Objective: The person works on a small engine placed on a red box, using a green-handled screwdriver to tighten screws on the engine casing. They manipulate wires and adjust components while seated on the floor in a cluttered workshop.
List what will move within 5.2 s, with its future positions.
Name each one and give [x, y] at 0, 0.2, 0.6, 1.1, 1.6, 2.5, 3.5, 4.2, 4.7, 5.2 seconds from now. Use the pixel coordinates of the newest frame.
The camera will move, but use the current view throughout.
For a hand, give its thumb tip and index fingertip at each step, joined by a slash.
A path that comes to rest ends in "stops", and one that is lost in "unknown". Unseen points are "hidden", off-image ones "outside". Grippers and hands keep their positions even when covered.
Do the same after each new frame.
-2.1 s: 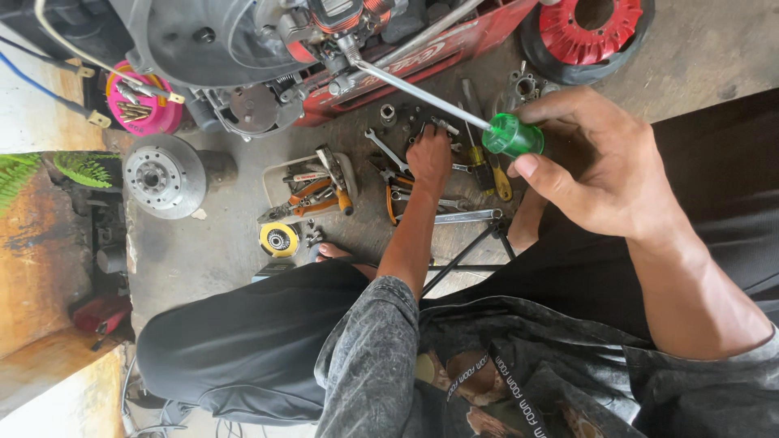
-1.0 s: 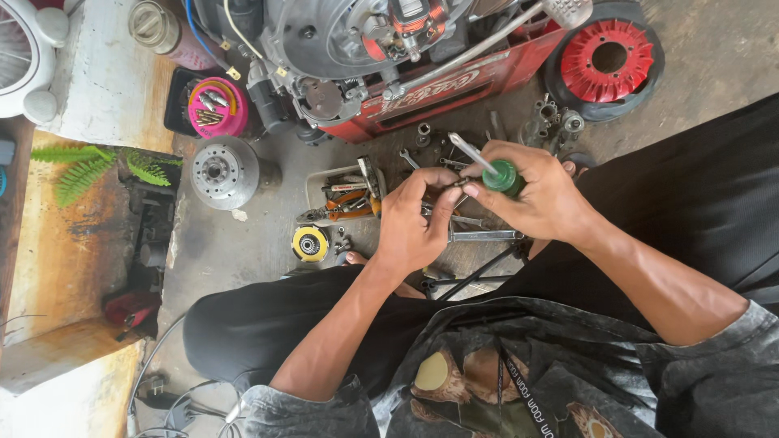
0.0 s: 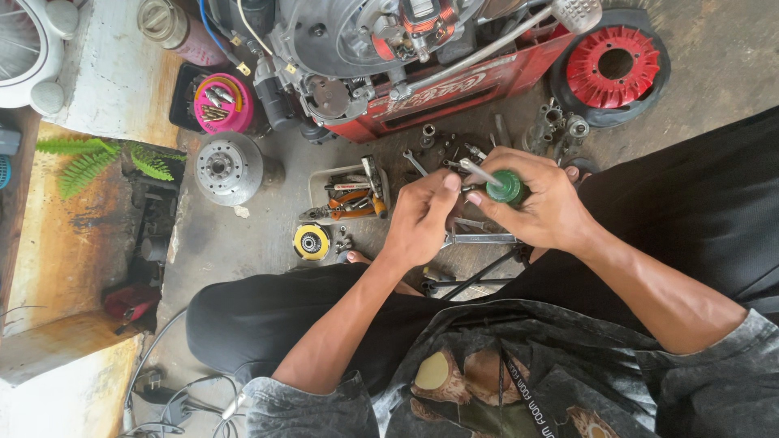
green-handled screwdriver: [497, 183] [496, 183] [499, 178] [499, 179] [502, 179] [502, 177] [503, 176] [503, 173] [505, 174] [494, 164]
small metal screw: [469, 187] [468, 188] [470, 186] [470, 188] [470, 187] [470, 185] [465, 185] [466, 183] [470, 182] [455, 173]
left hand: [450, 177]/[460, 209] [451, 175]/[459, 212] [454, 179]/[462, 199] [458, 181]/[463, 202] [456, 180]/[462, 201] [456, 180]/[465, 207] [448, 170]/[463, 209] [444, 169]/[468, 195] [451, 179]/[463, 187] [435, 161]/[448, 172]
right hand: [473, 192]/[471, 187] [473, 193]/[470, 186] [473, 192]/[472, 180] [472, 193]/[471, 180] [474, 190]/[473, 178] [473, 188]/[474, 176] [473, 186]/[473, 175] [476, 186]/[474, 173] [477, 187]/[477, 174] [466, 182]/[466, 167]

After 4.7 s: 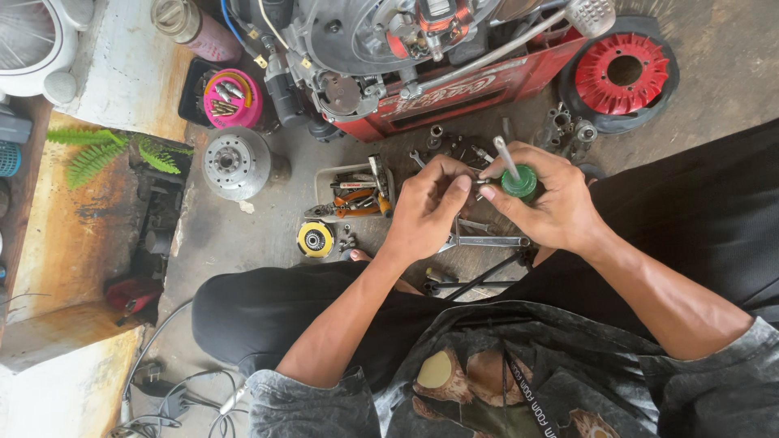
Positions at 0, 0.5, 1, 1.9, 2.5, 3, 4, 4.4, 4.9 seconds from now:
green-handled screwdriver: [515, 174] [504, 164] [460, 170] [412, 139] [422, 170] [427, 161] [396, 144] [389, 142] [371, 148]
small metal screw: [480, 181] [464, 173] [429, 172] [381, 147] [321, 117] [325, 106] [324, 41] stops
left hand: [461, 178]/[472, 186] [446, 160]/[458, 172] [412, 161]/[424, 170] [367, 141]/[375, 131] [304, 119]/[320, 112] [312, 104]/[325, 102] [321, 59]/[346, 48] [322, 54]/[350, 42] [327, 67]/[343, 58]
right hand: [486, 187]/[487, 174] [476, 181]/[476, 167] [438, 175]/[435, 169] [384, 158]/[386, 142] [420, 188]/[409, 159] [428, 177]/[416, 148] [384, 156]/[380, 153] [374, 151]/[369, 151] [351, 149]/[344, 151]

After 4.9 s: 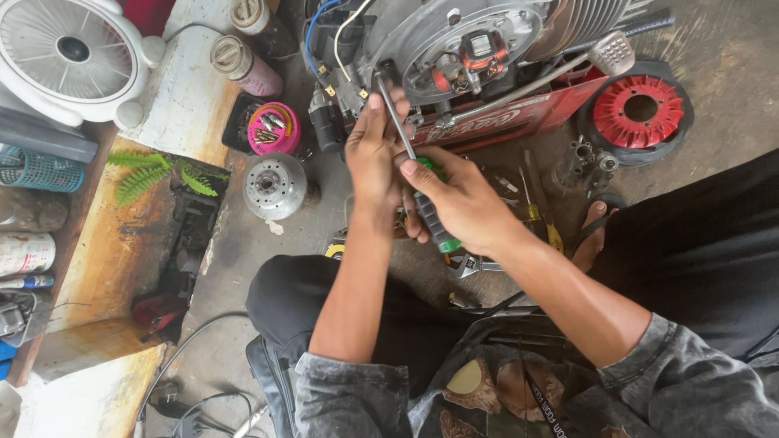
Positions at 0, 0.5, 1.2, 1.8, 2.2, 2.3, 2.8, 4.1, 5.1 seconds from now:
green-handled screwdriver: [417, 164] [409, 166] [411, 156] [412, 150] [412, 151] [408, 150] [404, 158] [409, 169] [421, 172]
left hand: [378, 98]/[390, 91] [303, 84]/[339, 79] [316, 59]/[340, 45] [338, 37]/[339, 30] [351, 36]/[358, 22] [332, 19]/[338, 8] [293, 3]/[319, 13] [291, 26]/[330, 40] [291, 21]/[325, 38]
right hand: [402, 164]/[392, 168] [397, 164]/[384, 167] [402, 153]/[386, 159] [405, 158]/[410, 158] [411, 156]/[406, 159] [408, 157]/[404, 157] [390, 149]/[385, 101] [381, 123]/[367, 70] [391, 127]/[372, 73]

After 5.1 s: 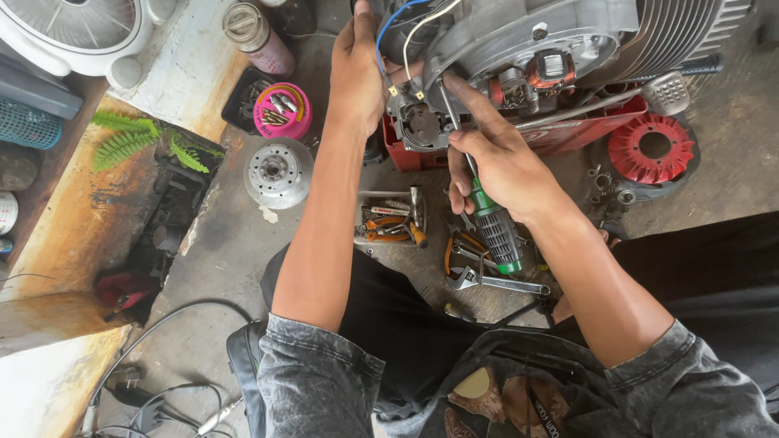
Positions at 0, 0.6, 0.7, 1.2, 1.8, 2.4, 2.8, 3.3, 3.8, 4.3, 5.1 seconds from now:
green-handled screwdriver: [478, 190] [479, 185] [478, 184] [462, 166] [454, 170] [461, 169] [462, 167] [464, 166] [461, 165] [462, 165] [457, 169]
left hand: [362, 4]/[390, 28] [364, 7]/[391, 29] [365, 8]/[391, 30] outside/[388, 27] [416, 43]/[417, 41] [416, 46]/[417, 44] [405, 55]/[395, 52] [400, 56]/[389, 53] [407, 52]/[399, 52] [413, 49]/[413, 41] [381, 37]/[411, 14]
right hand: [457, 138]/[442, 76] [458, 135]/[441, 74] [456, 132]/[442, 72] [434, 114]/[443, 123] [456, 165]/[440, 163] [470, 158]/[448, 159] [470, 157]/[449, 159] [455, 178]/[459, 166] [466, 176]/[451, 181] [470, 171]/[458, 184] [472, 181]/[446, 186]

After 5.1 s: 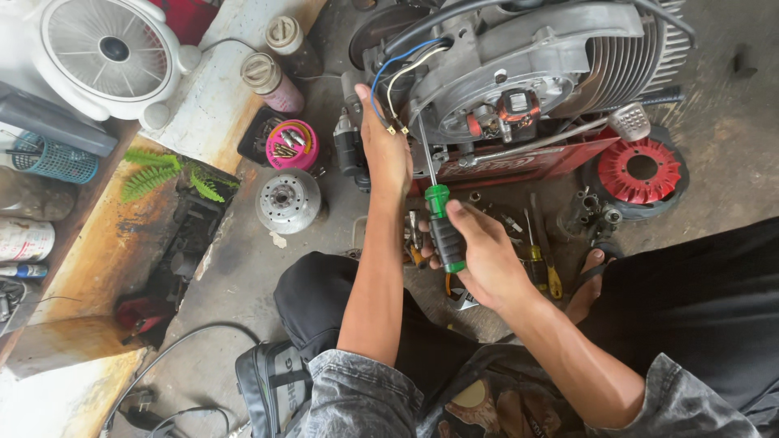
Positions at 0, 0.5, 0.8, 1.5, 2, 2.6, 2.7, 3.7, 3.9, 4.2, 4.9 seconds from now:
left hand: [366, 86]/[392, 66] [367, 87]/[370, 69] [365, 91]/[363, 70] [356, 78]/[391, 63] [357, 81]/[387, 59] [356, 81]/[388, 60] [357, 81]/[386, 59] [355, 80]/[380, 60] [356, 83]/[371, 61] [357, 85]/[368, 60] [357, 85]/[382, 62]
right hand: [448, 204]/[428, 209] [447, 209]/[434, 213] [455, 207]/[434, 209] [452, 209]/[426, 219] [458, 209]/[444, 221] [457, 210]/[428, 226] [463, 205]/[421, 222] [443, 214]/[439, 225] [450, 208]/[427, 224] [455, 211]/[431, 226] [452, 211]/[420, 225]

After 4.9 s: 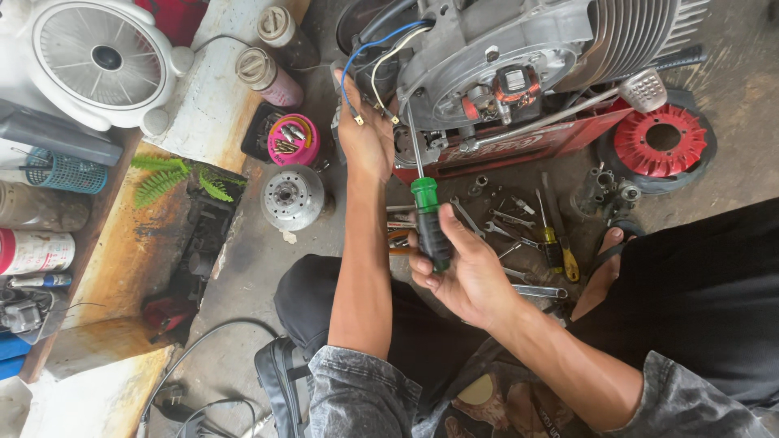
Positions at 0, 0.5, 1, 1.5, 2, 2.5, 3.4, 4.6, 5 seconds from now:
right hand: [445, 207]/[414, 223] [444, 205]/[430, 226] [446, 200]/[421, 221] [443, 206]/[419, 221] [451, 195]/[421, 218] [448, 200]/[417, 217] [446, 203]/[419, 217] [435, 188]/[408, 212] [436, 188]/[412, 216]

